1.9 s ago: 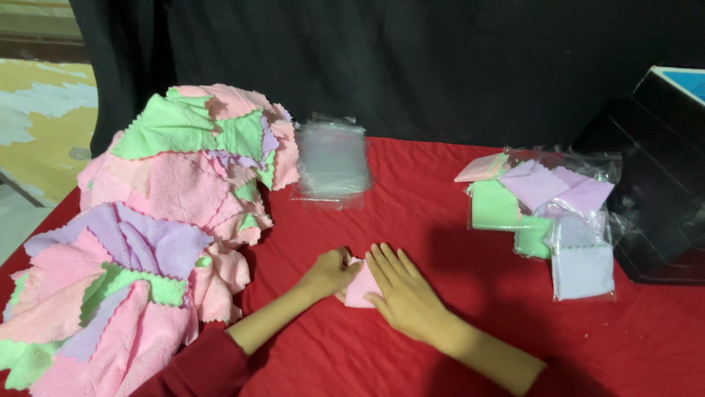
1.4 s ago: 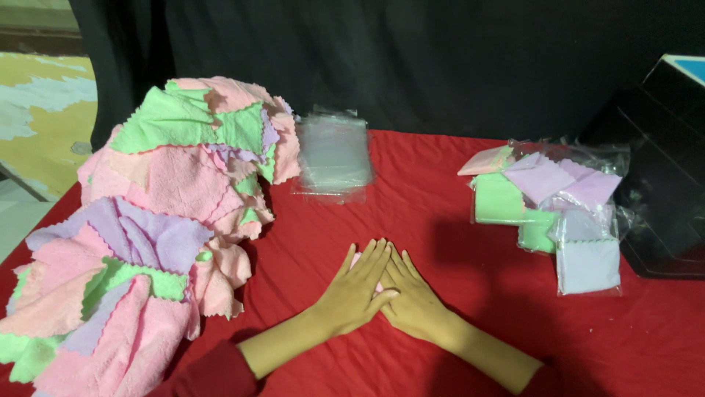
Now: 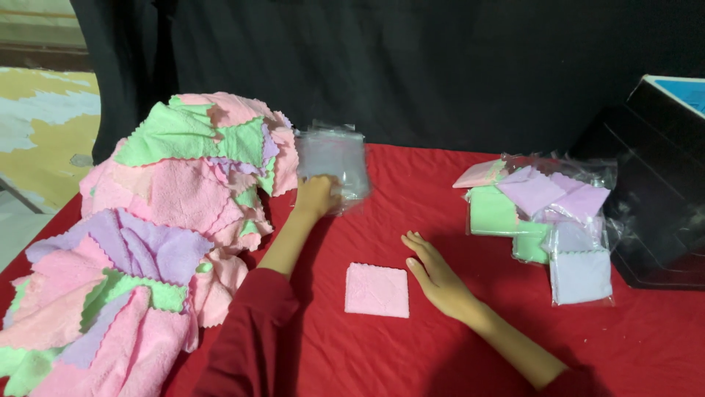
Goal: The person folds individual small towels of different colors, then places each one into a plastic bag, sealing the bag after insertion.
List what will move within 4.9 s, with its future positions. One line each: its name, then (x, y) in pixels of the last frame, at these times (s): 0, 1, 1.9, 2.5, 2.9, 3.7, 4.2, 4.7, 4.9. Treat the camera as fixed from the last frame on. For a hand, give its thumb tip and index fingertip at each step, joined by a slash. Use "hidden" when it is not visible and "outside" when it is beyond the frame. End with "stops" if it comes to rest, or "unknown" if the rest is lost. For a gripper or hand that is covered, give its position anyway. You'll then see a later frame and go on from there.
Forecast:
folded pink towel: (377, 290) (377, 290) (375, 283) (403, 224) (382, 244) (383, 246) (399, 248) (398, 261) (401, 269)
clear plastic bag: (335, 171) (359, 214) (386, 317) (386, 309) (384, 314) (373, 301) (371, 304) (370, 314) (368, 318)
left hand: (339, 196)/(340, 185) (339, 190)/(353, 192) (389, 286)/(400, 282) (385, 288)/(392, 285) (387, 286)/(390, 283) (375, 269)/(382, 264) (373, 269)/(381, 261) (376, 274)/(383, 265) (376, 275)/(386, 263)
right hand: (411, 260)/(402, 237) (384, 228)/(383, 216) (385, 277)/(376, 265) (413, 229)/(417, 211) (386, 251)/(391, 231) (386, 254)/(390, 223) (401, 253)/(402, 235) (388, 253)/(393, 242) (387, 261)/(392, 250)

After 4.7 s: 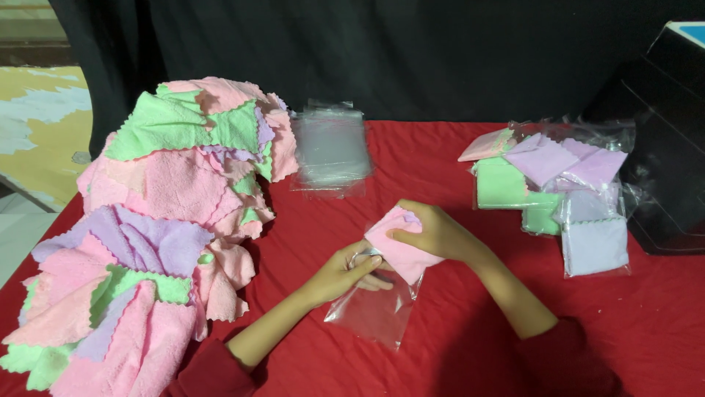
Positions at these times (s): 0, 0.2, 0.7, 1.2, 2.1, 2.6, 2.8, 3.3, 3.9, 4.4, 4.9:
folded pink towel: (403, 244) (406, 252) (398, 259) (386, 246) (382, 271) (377, 276) (373, 283) (380, 251) (372, 256) stops
clear plastic bag: (377, 298) (375, 302) (385, 303) (381, 284) (382, 269) (379, 263) (374, 267) (377, 235) (372, 239) stops
left hand: (381, 258)/(387, 248) (381, 259)/(391, 246) (388, 271)/(398, 255) (381, 256)/(389, 239) (375, 245)/(387, 224) (369, 241)/(382, 218) (364, 237)/(379, 218) (359, 231)/(360, 223) (348, 225)/(355, 224) (389, 276)/(364, 228) (350, 238)/(335, 214)
right hand: (392, 235)/(397, 224) (392, 243)/(397, 232) (382, 257)/(375, 238) (380, 243)/(382, 217) (388, 221)/(371, 209) (383, 227)/(366, 215) (380, 249)/(388, 266) (390, 232)/(396, 177) (391, 223)/(388, 226) (367, 252)/(368, 220) (380, 232)/(383, 206)

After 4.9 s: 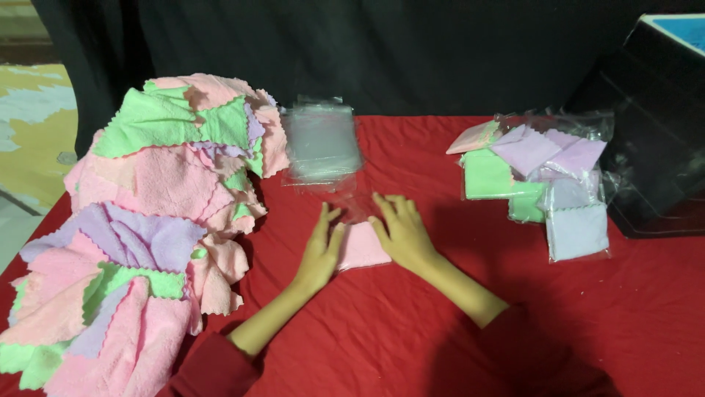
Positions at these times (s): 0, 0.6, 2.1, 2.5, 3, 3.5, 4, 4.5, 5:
folded pink towel: (362, 245) (478, 130) (509, 118) stops
clear plastic bag: (359, 228) (491, 118) (517, 115) stops
pink and lavender towel: (164, 183) (164, 183) (328, 215) (355, 225) (361, 227) (367, 216) (367, 253) stops
left hand: (343, 225)/(327, 203) (263, 188)/(255, 175) (361, 251)/(357, 228) (343, 262)/(341, 237) (347, 265)/(346, 246) (293, 192)/(291, 181) (303, 281)/(297, 285) (363, 249)/(342, 217) (332, 246)/(312, 218)
right hand: (372, 220)/(375, 195) (497, 144)/(523, 130) (384, 221)/(371, 221) (411, 228)/(406, 225) (428, 229)/(423, 224) (452, 176)/(447, 170) (434, 286)/(452, 275) (354, 267)/(357, 229) (402, 239)/(413, 212)

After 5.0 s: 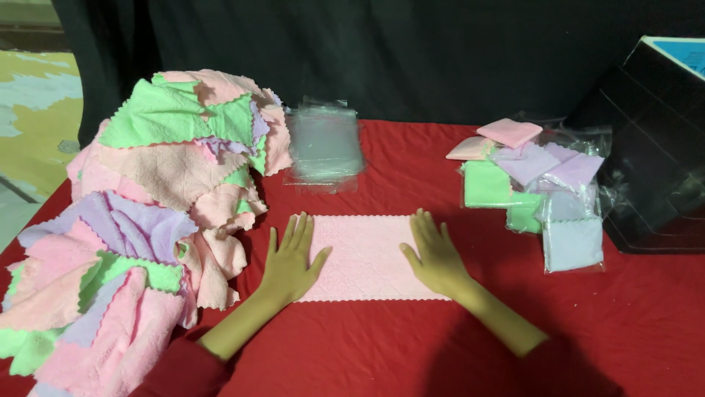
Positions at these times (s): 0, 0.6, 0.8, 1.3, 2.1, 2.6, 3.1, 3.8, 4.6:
pink and lavender towel: (365, 258) (368, 259) (383, 255) (383, 256) (376, 257) (359, 250) (358, 258) (358, 258) (367, 265)
left hand: (330, 249)/(312, 220) (314, 267)/(300, 268) (364, 258)/(354, 257) (363, 252)/(360, 226) (346, 239)/(357, 227) (338, 228)/(337, 229) (350, 243)/(355, 223) (353, 262)/(341, 224) (355, 295)/(359, 293)
right hand: (401, 245)/(412, 219) (402, 245)/(394, 231) (376, 235)/(361, 237) (379, 254)/(372, 242) (403, 275)/(403, 268) (346, 284)/(346, 287) (359, 242)/(355, 221) (378, 315)/(375, 246) (382, 295)/(372, 287)

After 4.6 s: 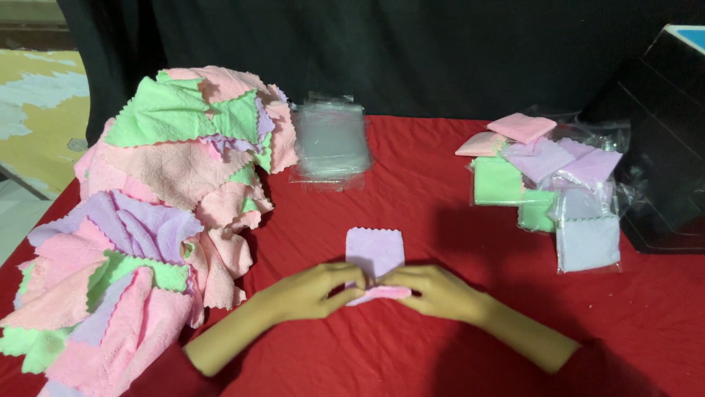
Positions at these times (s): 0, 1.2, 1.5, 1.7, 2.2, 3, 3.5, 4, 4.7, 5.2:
pink and lavender towel: (374, 265) (365, 249) (373, 248) (373, 248) (373, 248) (373, 248) (373, 248) (373, 248) (389, 241) (420, 175)
clear plastic bag: hidden hidden hidden hidden (331, 138) (335, 151) (376, 192) (369, 254) (378, 280) (380, 273)
left hand: (362, 295)/(366, 293) (352, 234)/(345, 224) (383, 265)/(380, 225) (385, 268)/(370, 225) (338, 187)/(334, 163) (358, 187)/(352, 187) (370, 200)/(348, 180) (366, 226)/(375, 223) (379, 248)/(392, 247) (378, 247)/(389, 246)
right hand: (389, 295)/(379, 286) (366, 264)/(371, 229) (368, 266)/(370, 231) (371, 269)/(374, 228) (401, 235)/(400, 211) (400, 177)/(395, 183) (390, 184)/(393, 169) (402, 182)/(390, 188) (386, 240)/(392, 228) (421, 187)/(431, 132)

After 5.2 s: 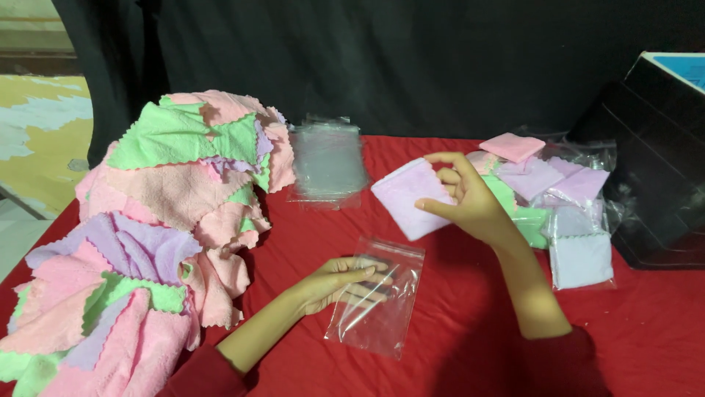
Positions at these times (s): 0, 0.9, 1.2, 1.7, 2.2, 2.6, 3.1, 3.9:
pink and lavender towel: (414, 198) (386, 235) (392, 243) (398, 253) (397, 268) (391, 263) (386, 262) (374, 264)
clear plastic bag: (377, 296) (378, 297) (372, 297) (367, 300) (364, 304) (362, 302) (372, 301) (371, 279)
left hand: (375, 269)/(386, 267) (374, 260)/(382, 255) (373, 258)/(382, 251) (373, 256)/(382, 246) (378, 271)/(384, 249) (377, 270)/(387, 259) (380, 277)/(387, 263) (375, 260)/(377, 252)
right hand: (416, 209)/(425, 156) (385, 239)/(382, 194) (382, 240)/(388, 218) (388, 241)/(383, 224) (380, 260)/(370, 251) (386, 249)/(376, 218) (385, 250)/(378, 220) (374, 256)/(381, 246)

